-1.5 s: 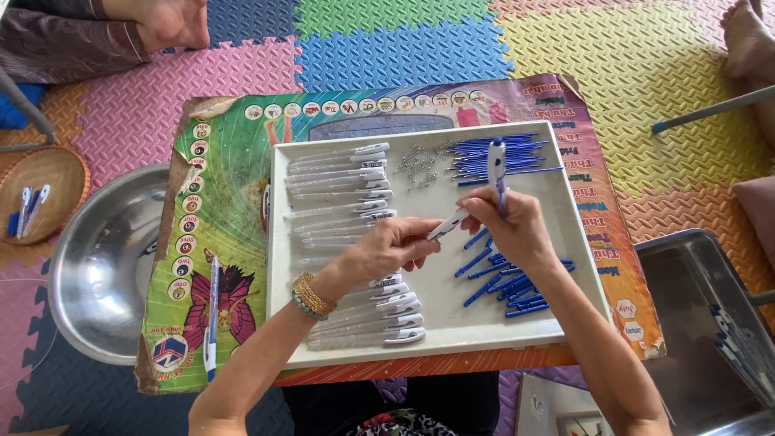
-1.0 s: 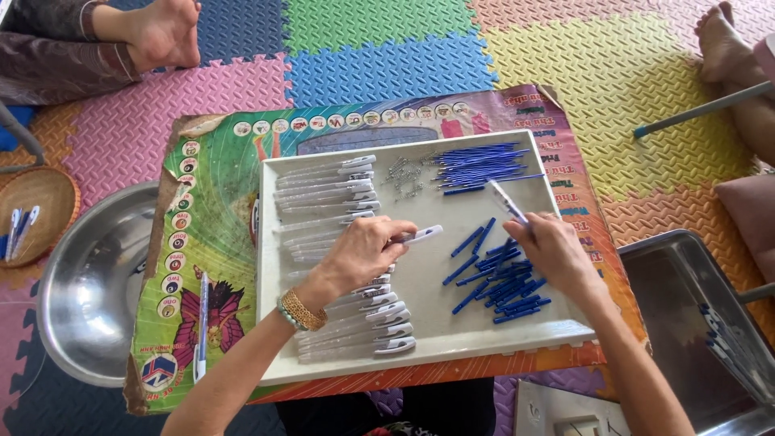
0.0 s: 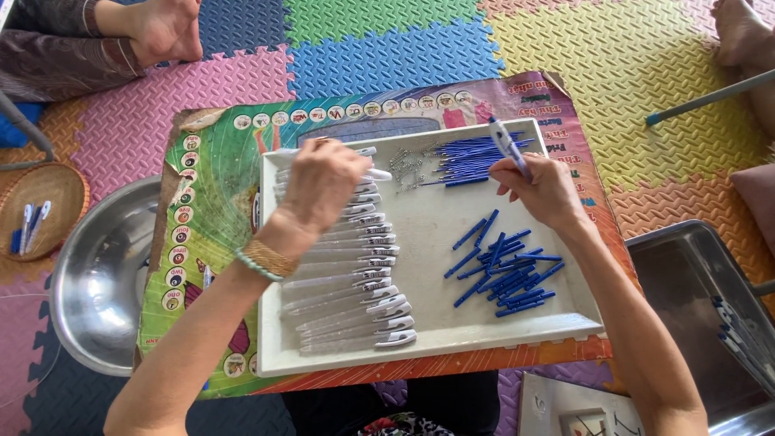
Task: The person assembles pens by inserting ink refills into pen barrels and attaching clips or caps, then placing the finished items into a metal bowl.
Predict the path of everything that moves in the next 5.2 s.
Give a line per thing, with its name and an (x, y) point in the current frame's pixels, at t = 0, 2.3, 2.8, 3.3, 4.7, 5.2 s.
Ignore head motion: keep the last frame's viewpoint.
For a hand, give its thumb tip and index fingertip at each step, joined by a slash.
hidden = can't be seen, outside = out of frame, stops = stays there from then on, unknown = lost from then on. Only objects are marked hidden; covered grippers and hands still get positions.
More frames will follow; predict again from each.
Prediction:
blue and white pen: (511, 151) (551, 215) hidden hidden (485, 180) (475, 217)
blue and white pen: (207, 281) (207, 281) (191, 343) (158, 328) (363, 260) (371, 253)
right hand: (499, 177)/(492, 171) (530, 213)/(522, 206) unknown

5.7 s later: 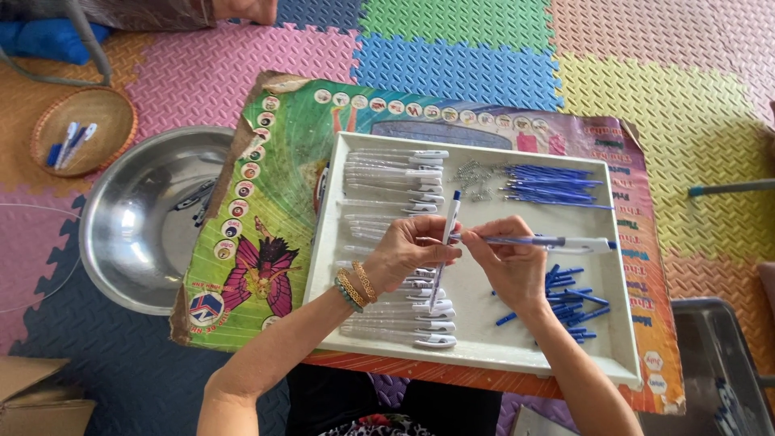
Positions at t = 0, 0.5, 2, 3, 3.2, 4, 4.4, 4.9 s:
blue and white pen: (539, 241) (478, 322) (645, 238) (601, 247) (548, 212) (550, 200) (562, 206) (566, 203)
blue and white pen: (444, 249) (439, 255) (436, 247) (456, 178) (447, 180) (393, 177) stops
thin blue ink refill: hidden hidden (510, 245) (534, 213) (534, 213) hidden hidden hidden
blue pen plunger: hidden hidden (578, 235) (533, 237) stops
left hand: (460, 255)/(460, 228) (458, 250)/(457, 229) (468, 260)/(468, 240) (468, 184)/(469, 184) (465, 172)/(465, 173) (382, 184)/(392, 158) (167, 201)/(162, 189) (201, 266)/(158, 276)
right hand: (464, 237)/(476, 231) (449, 266)/(445, 269) (616, 219)/(592, 244) (592, 251)/(588, 245) (550, 224)/(548, 213) (552, 210)/(556, 203) (562, 219)/(566, 206) (559, 212)/(574, 218)

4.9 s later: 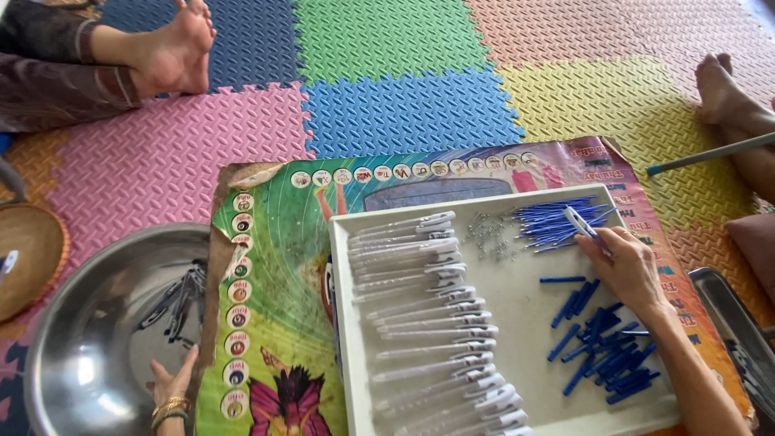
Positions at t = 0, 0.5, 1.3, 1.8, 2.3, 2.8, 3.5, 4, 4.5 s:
blue and white pen: (586, 231) (603, 234) (621, 238) (610, 228) (597, 224) (590, 230) (605, 235) (567, 278) (613, 243)
bunch of blue and white pens: (179, 303) (179, 303) (209, 260) (154, 297) (118, 333) (306, 312) (321, 300) stops
blue and white pen: hidden hidden hidden hidden hidden hidden (217, 307) (418, 268) (529, 299)
left hand: (198, 346)/(149, 364) (223, 362)/(189, 366) (235, 308)/(226, 316) (180, 325)/(179, 327) (171, 345)/(170, 341) (313, 329)/(284, 284) (250, 314)/(178, 286) (453, 276)/(459, 259) (507, 301)/(516, 267)
right hand: (582, 243)/(596, 246) (591, 241)/(613, 260) (607, 242)/(631, 271) (600, 235)/(624, 261) (590, 234)/(606, 250) (587, 242)/(596, 244) (594, 248)/(606, 256) (556, 296)/(522, 261) (566, 248)/(541, 263)

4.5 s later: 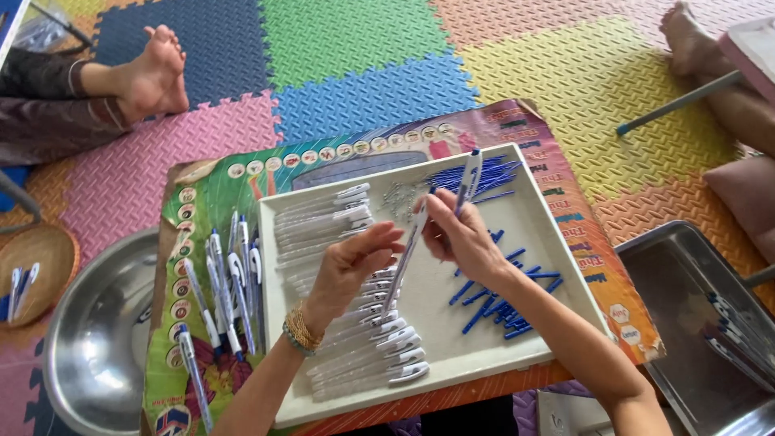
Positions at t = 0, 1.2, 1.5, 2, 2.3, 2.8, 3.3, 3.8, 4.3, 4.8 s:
blue and white pen: (466, 188) (468, 246) (463, 255) (476, 234) (444, 208) (579, 152) (470, 197) (496, 165) (532, 154) (488, 204)
blue and white pen: (409, 251) (388, 262) (389, 266) (390, 278) (395, 297) (401, 306) (388, 255) (347, 201) (339, 214) (325, 221)
thin blue ink refill: hidden hidden hidden hidden hidden (428, 273) (440, 230) (458, 203) hidden hidden
blue pen plunger: hidden hidden hidden hidden hidden (522, 204) (495, 218) (469, 232) stops
left hand: (392, 257)/(394, 226) (394, 266)/(398, 235) (394, 268)/(395, 238) (394, 275)/(405, 255) (403, 296)/(415, 262) (404, 320)/(422, 274) (397, 261)/(415, 239) (360, 207)/(370, 208) (340, 218)/(354, 211) (280, 243)/(282, 224)
right hand: (429, 201)/(416, 218) (400, 250)/(406, 246) (395, 251)/(403, 253) (423, 225)/(421, 234) (420, 231)/(417, 248) (537, 182)/(531, 202) (454, 222)/(444, 238) (481, 174)/(474, 176) (509, 169)/(501, 177) (501, 206)/(495, 200)

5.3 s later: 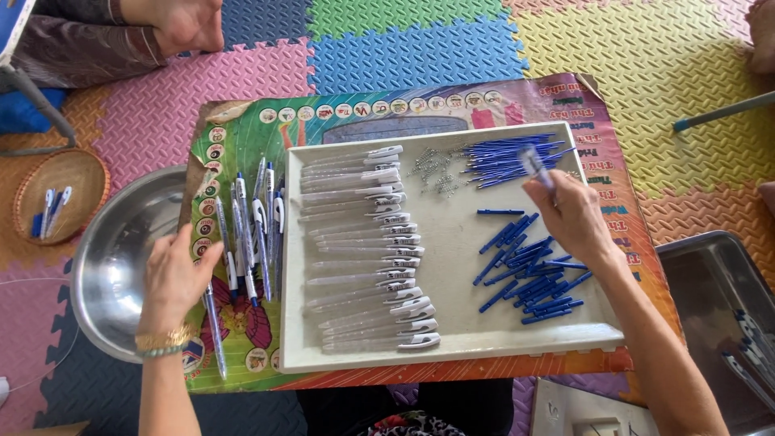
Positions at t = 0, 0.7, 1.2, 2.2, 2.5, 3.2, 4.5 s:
blue and white pen: (541, 173) (576, 206) (412, 239) (509, 222) (510, 221) (515, 218) (551, 215)
blue and white pen: (214, 325) (186, 266) (386, 200) (408, 239) (410, 239) (413, 240) (417, 257)
left hand: (222, 245)/(194, 226) (190, 235)/(186, 202) (399, 203)/(390, 160) (418, 236)/(426, 203) (426, 245)/(428, 204) (426, 244)/(430, 211) (422, 254)/(436, 224)
right hand: (533, 189)/(529, 191) (525, 225)/(515, 232) (409, 258)/(411, 276) (431, 225)/(434, 217) (432, 225)/(435, 218) (435, 225)/(438, 218) (488, 216)/(466, 237)

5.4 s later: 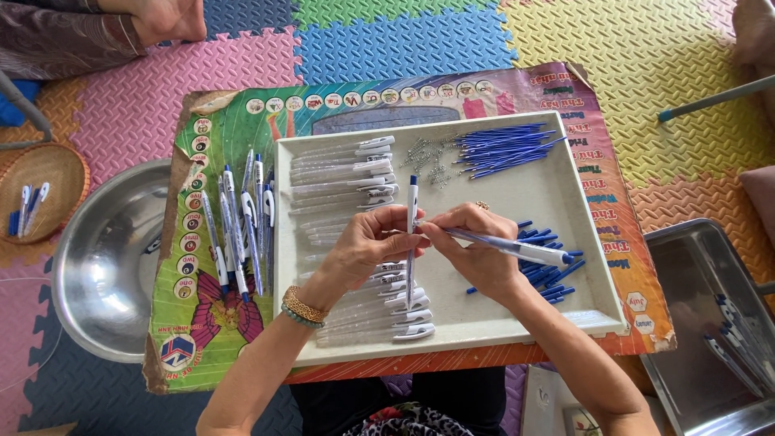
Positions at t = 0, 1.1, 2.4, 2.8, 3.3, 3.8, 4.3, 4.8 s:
blue and white pen: (506, 246) (508, 237) (495, 190) (646, 174) (542, 145) (534, 147) (553, 148) (503, 183)
blue and white pen: (411, 240) (409, 242) (419, 259) (404, 252) (401, 221) (375, 152) (343, 205) (345, 215)
thin blue ink refill: hidden hidden hidden (487, 213) (474, 199) (486, 172) (513, 187) hidden
blue pen plunger: hidden hidden (460, 220) (571, 211) hidden hidden hidden hidden
left hand: (420, 240)/(424, 215) (417, 239)/(426, 219) (428, 268)/(443, 236) (415, 259)/(433, 232) (410, 226)/(433, 207) (390, 174)/(395, 175) (347, 217)/(360, 202) (241, 225)/(225, 207)
right hand: (430, 227)/(438, 227) (429, 225)/(435, 223) (473, 196)/(467, 223) (599, 184)/(584, 208) (516, 171)/(496, 175) (514, 155)/(504, 177) (550, 160)/(554, 149) (513, 191)/(507, 176)

